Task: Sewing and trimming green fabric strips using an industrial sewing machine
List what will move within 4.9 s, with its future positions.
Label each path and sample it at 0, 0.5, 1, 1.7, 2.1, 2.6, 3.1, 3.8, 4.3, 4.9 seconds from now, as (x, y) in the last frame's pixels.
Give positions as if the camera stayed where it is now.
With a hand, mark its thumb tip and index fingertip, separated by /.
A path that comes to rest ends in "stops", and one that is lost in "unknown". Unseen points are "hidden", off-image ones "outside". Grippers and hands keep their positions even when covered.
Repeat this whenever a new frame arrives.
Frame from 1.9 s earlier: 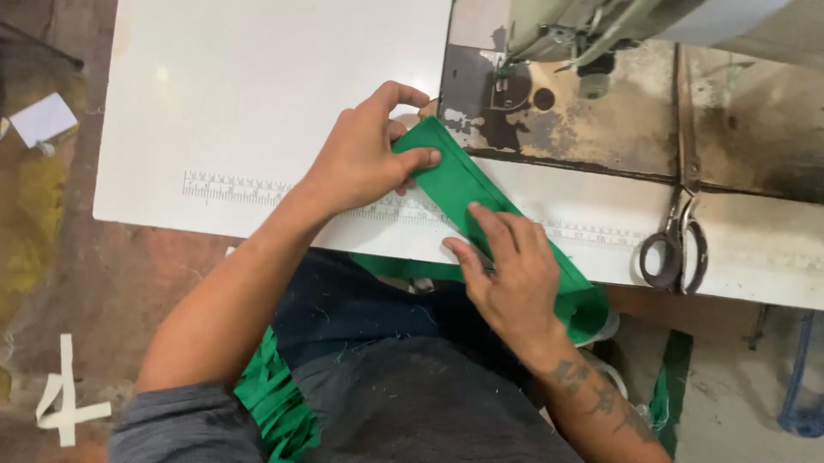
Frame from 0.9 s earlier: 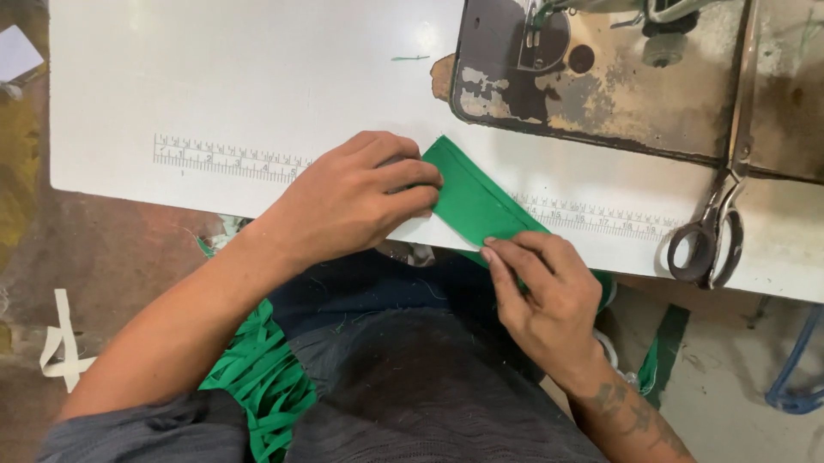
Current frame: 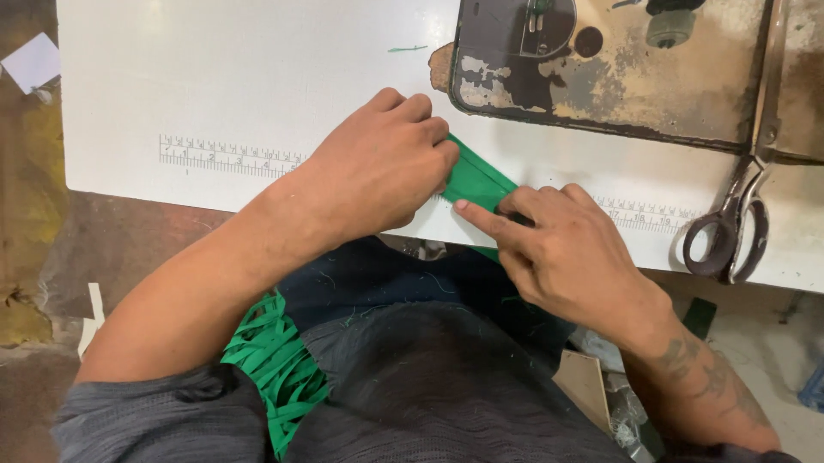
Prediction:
long green fabric strip: (483, 184) (466, 178) (468, 176) (469, 227) (464, 220) (475, 223) (468, 223) (471, 218) (488, 215) (492, 206)
left hand: (418, 166)/(421, 168) (430, 227)/(425, 189) (441, 225)/(424, 187) (421, 88)/(377, 86) (456, 209)/(444, 163) (468, 226)/(459, 167) (465, 232)/(455, 179) (467, 220)/(470, 174) (493, 230)/(485, 172) (490, 226)/(491, 171)
right hand: (507, 234)/(458, 206) (502, 233)/(454, 203) (502, 233)/(456, 205) (432, 149)/(409, 120) (530, 240)/(542, 225) (490, 302)/(506, 293) (479, 264)/(463, 248) (463, 239)/(482, 175) (490, 221)/(501, 167) (483, 218)/(495, 158)

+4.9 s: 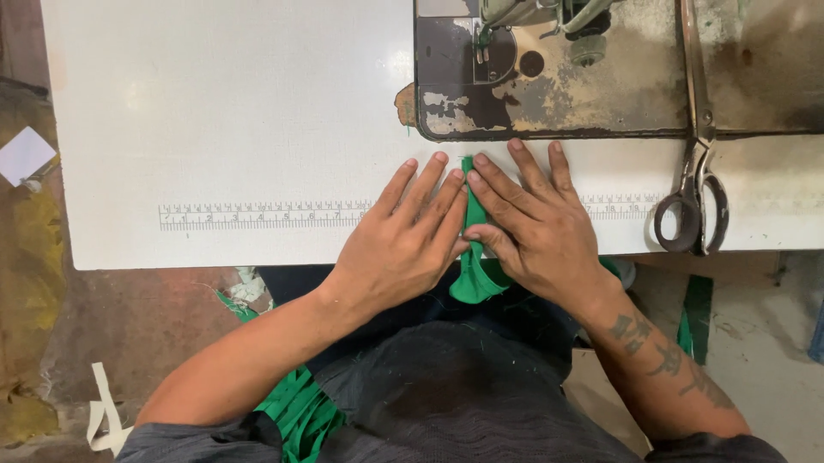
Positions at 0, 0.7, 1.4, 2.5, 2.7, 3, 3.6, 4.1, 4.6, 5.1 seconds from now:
long green fabric strip: (474, 219) (473, 215) (474, 215) (506, 189) (505, 192) (501, 192) (503, 190) (503, 197) (496, 188) (496, 173)
left hand: (475, 237)/(467, 187) (478, 244)/(458, 203) (476, 245)/(462, 203) (499, 124)/(481, 99) (497, 122)/(483, 91) (464, 59)/outside (452, 15)/(437, 19) outside (476, 244)/(465, 224) (486, 249)/(486, 227)
right hand: (468, 231)/(468, 175) (466, 227)/(476, 176) (467, 224)/(469, 174) (494, 119)/(484, 66) (492, 116)/(486, 63) (479, 120)/(483, 78) (483, 113)/(485, 78) (485, 109)/(486, 77) (509, 230)/(548, 172) (503, 244)/(481, 206)

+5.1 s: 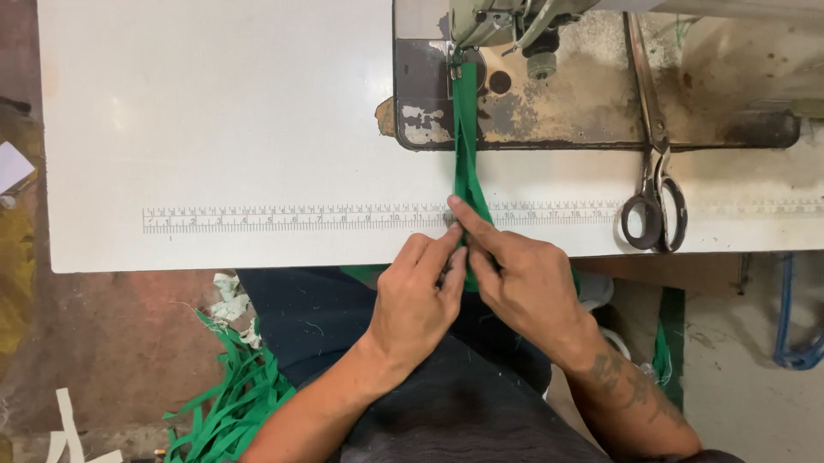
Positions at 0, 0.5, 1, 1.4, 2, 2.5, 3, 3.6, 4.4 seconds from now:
long green fabric strip: (469, 180) (470, 183) (469, 186) (474, 185) (469, 204) (464, 189) (469, 190) (469, 153) (484, 210)
left hand: (461, 251)/(461, 231) (459, 255)/(466, 238) (441, 226)/(449, 211) (453, 205)/(466, 186) (446, 227)/(458, 197) (452, 221)/(457, 198) (450, 226)/(462, 198) (450, 186)/(458, 161) (463, 239)/(446, 217)
right hand: (477, 246)/(456, 210) (479, 248)/(451, 210) (474, 244)/(455, 213) (469, 245)/(458, 213) (473, 289)/(479, 233) (459, 207)/(458, 148) (462, 216)/(464, 146) (468, 180)/(463, 115) (507, 268)/(522, 250)

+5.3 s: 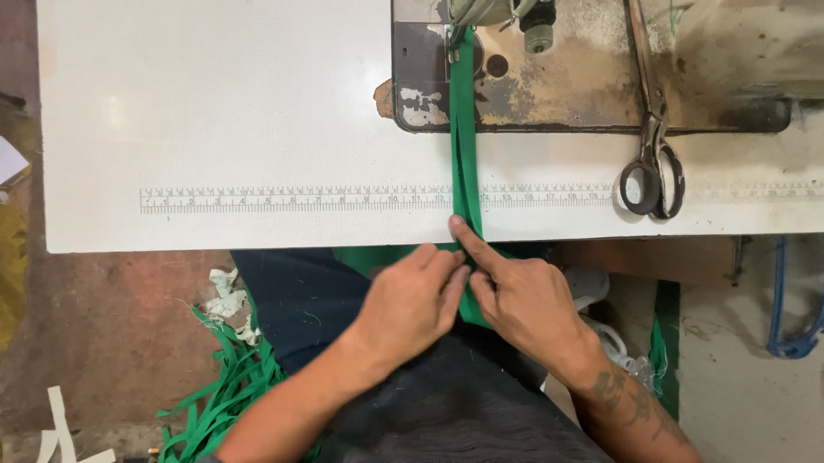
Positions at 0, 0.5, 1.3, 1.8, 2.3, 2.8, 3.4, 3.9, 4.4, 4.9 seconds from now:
long green fabric strip: (466, 180) (467, 189) (472, 179) (469, 185) (468, 139) (464, 145) (465, 182) (468, 171) (469, 180) (467, 167)
left hand: (464, 273)/(459, 265) (464, 193)/(460, 164) (459, 217)/(467, 187) (456, 225)/(461, 193) (451, 168)/(453, 140) (444, 143)/(454, 122) (457, 264)/(450, 248) (462, 260)/(454, 281) (468, 175)/(465, 138) (467, 186)/(460, 150)
right hand: (483, 270)/(452, 222) (478, 291)/(487, 220) (468, 189)/(464, 134) (452, 214)/(459, 150) (452, 178)/(455, 105) (434, 235)/(484, 155) (484, 254)/(476, 198) (478, 266)/(464, 210) (468, 272)/(455, 214) (503, 173)/(514, 127)

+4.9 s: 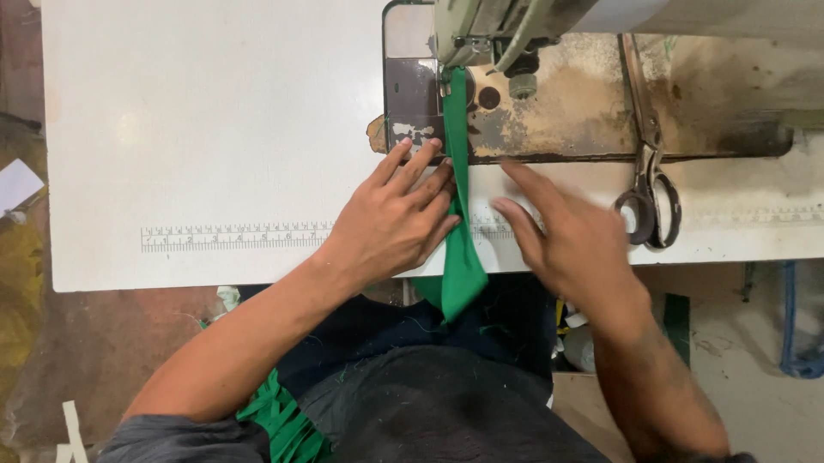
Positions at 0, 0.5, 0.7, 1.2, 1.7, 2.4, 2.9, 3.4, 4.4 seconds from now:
long green fabric strip: (461, 199) (461, 186) (461, 193) (460, 198) (459, 155) (460, 216) (459, 207) (460, 216) (459, 177)
left hand: (461, 219)/(454, 182) (441, 255)/(461, 208) (441, 251)/(460, 212) (441, 257)/(454, 218) (438, 205)/(450, 165) (458, 290)/(445, 264) (461, 294)/(462, 277) (440, 256)/(458, 212) (438, 260)/(455, 221)
right hand: (496, 208)/(506, 162) (467, 206)/(463, 145) (461, 215)/(458, 154) (444, 246)/(453, 174) (452, 189)/(449, 119) (469, 283)/(471, 234) (471, 286)/(448, 246) (508, 228)/(509, 186) (466, 217)/(452, 179)

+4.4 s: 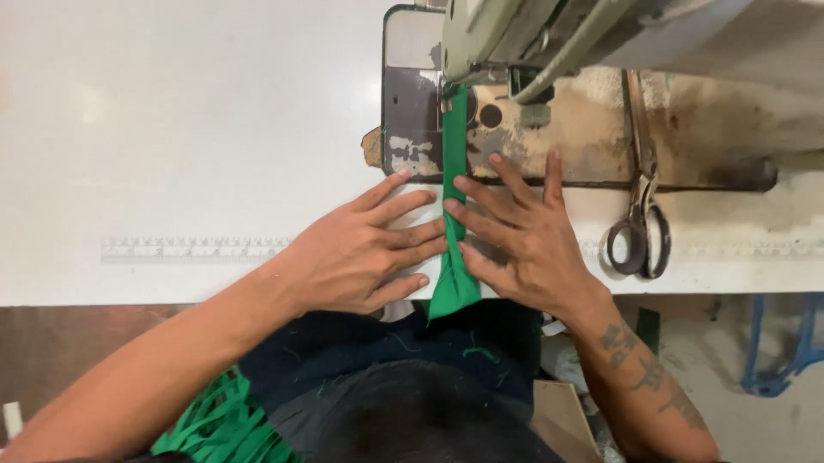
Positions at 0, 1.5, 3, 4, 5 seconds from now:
long green fabric strip: (455, 199) (453, 239) (454, 201) (448, 192) (451, 247)
left hand: (429, 287)/(447, 244) (446, 319)/(440, 297) (435, 299)/(446, 247) (419, 204)/(438, 168) (437, 329)/(432, 310)
right hand: (459, 239)/(447, 202) (460, 321)/(437, 279) (442, 269)/(445, 203) (434, 270)/(475, 234) (465, 314)/(466, 270)

